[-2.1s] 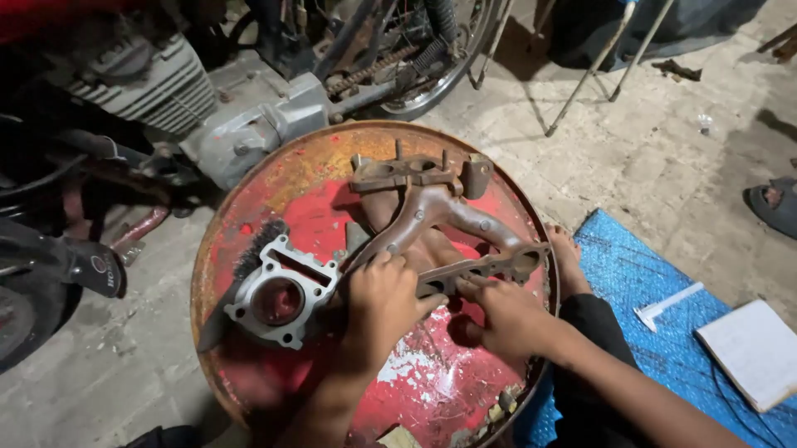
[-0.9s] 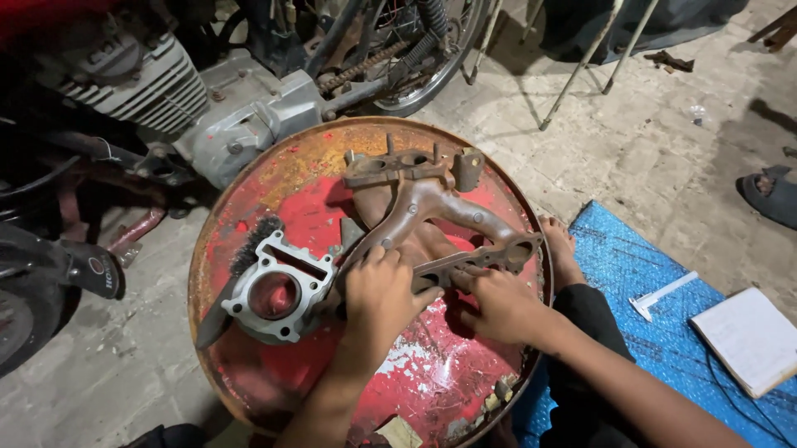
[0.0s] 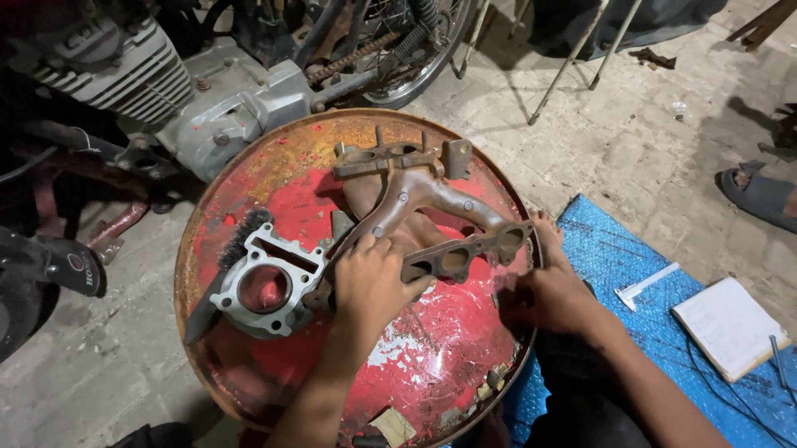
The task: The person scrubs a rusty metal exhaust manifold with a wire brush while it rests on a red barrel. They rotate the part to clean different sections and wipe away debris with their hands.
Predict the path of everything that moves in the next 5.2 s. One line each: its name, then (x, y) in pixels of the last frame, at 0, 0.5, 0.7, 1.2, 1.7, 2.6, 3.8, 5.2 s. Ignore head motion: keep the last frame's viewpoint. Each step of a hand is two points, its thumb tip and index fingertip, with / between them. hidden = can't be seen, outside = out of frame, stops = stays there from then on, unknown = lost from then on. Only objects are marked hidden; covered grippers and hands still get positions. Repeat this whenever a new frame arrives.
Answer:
right hand: (508, 311)/(516, 291) (518, 329)/(503, 313) (509, 309)/(498, 304) (494, 298)/(491, 289) (506, 322)/(496, 309) (467, 276)/(464, 281) (448, 320)/(443, 271) (446, 321)/(443, 267)

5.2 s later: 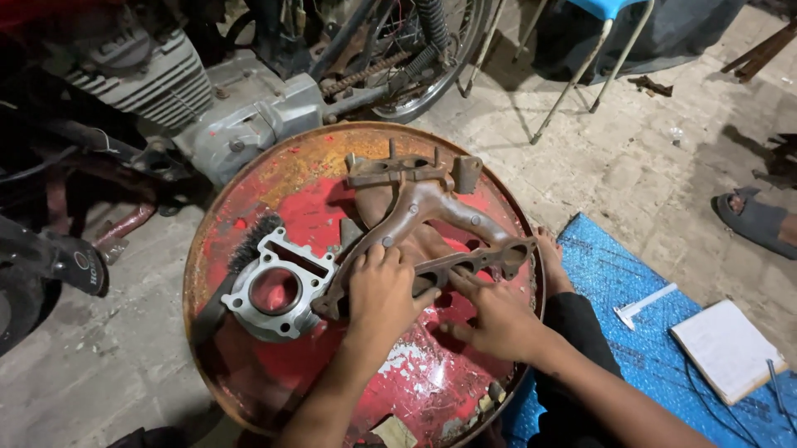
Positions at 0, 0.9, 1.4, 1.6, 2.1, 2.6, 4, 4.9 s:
right hand: (454, 332)/(451, 279) (448, 318)/(447, 283) (448, 324)/(449, 286) (454, 328)/(453, 289) (453, 316)/(454, 298) (461, 311)/(456, 283) (453, 326)/(450, 292) (459, 313)/(464, 283)

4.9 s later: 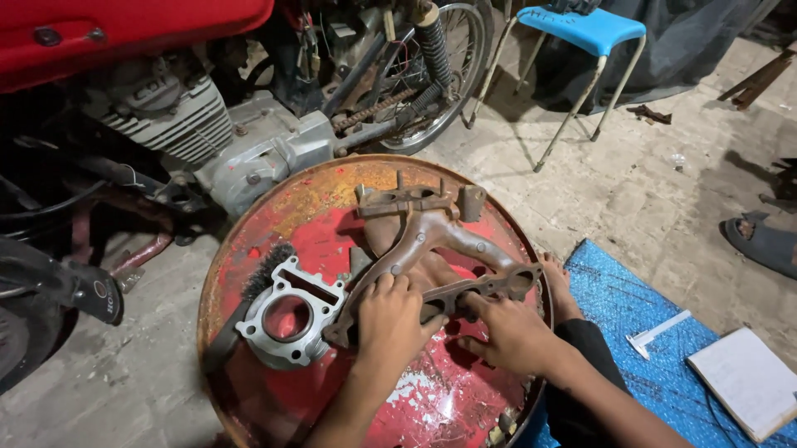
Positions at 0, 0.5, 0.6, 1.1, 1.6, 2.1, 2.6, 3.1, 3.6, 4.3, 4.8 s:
right hand: (466, 343)/(471, 312) (468, 343)/(463, 304) (470, 342)/(475, 309) (472, 329)/(472, 312) (470, 332)/(467, 305) (458, 343)/(458, 318) (464, 342)/(464, 308) (461, 337)/(468, 314) (454, 341)/(463, 319) (458, 348)/(481, 336) (462, 349)/(486, 336)

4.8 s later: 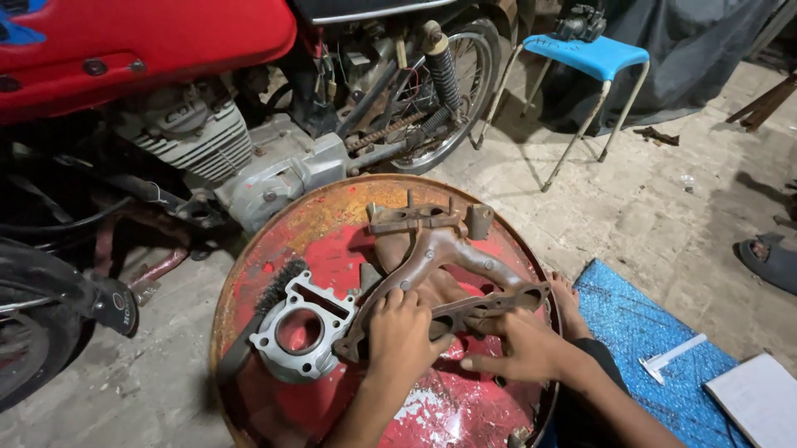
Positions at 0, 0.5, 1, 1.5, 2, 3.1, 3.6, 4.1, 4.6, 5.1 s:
right hand: (469, 366)/(493, 354) (467, 365)/(496, 356) (462, 371)/(488, 352) (458, 370)/(483, 349) (457, 366)/(476, 348) (471, 326)/(467, 339) (449, 357)/(452, 336) (460, 367)/(457, 337) (461, 359)/(456, 341) (461, 360)/(464, 337)

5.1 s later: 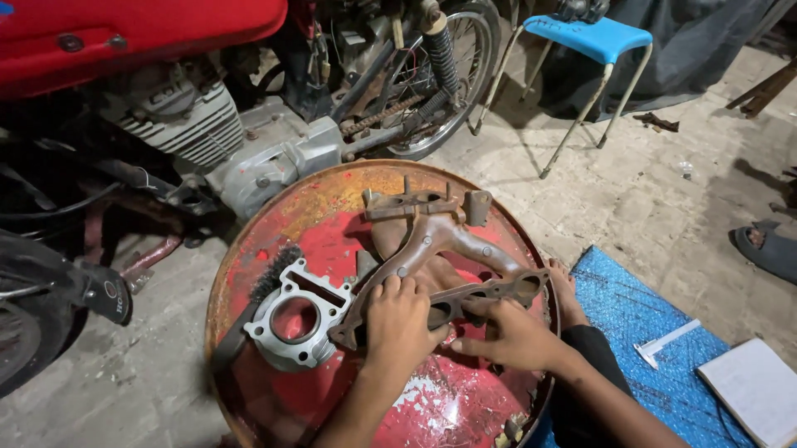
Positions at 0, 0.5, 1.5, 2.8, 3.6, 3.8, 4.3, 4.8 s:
right hand: (460, 349)/(462, 326) (460, 349)/(469, 319) (455, 338)/(468, 328) (452, 344)/(466, 338) (466, 350)/(465, 310) (466, 342)/(458, 317) (457, 331)/(458, 331) (463, 332)/(461, 321)

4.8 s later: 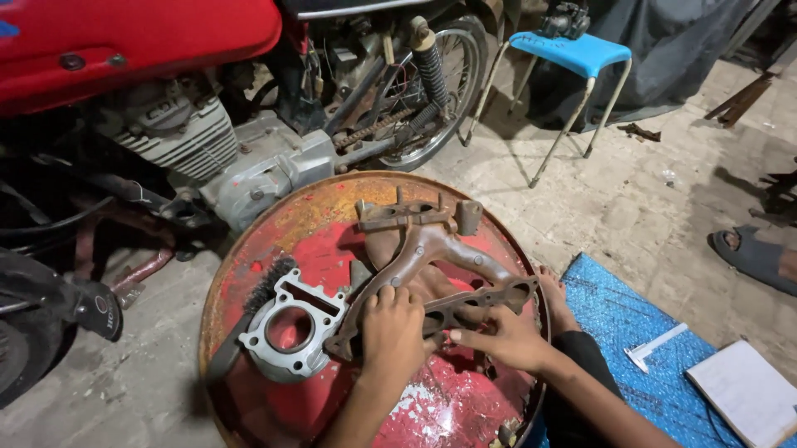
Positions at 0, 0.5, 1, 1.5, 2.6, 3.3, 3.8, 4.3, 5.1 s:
right hand: (456, 338)/(454, 328) (465, 339)/(454, 319) (449, 342)/(455, 334) (459, 347)/(458, 317) (459, 341)/(459, 315) (447, 348)/(462, 345) (462, 349)/(463, 316) (468, 364)/(459, 317) (464, 372)/(473, 317)

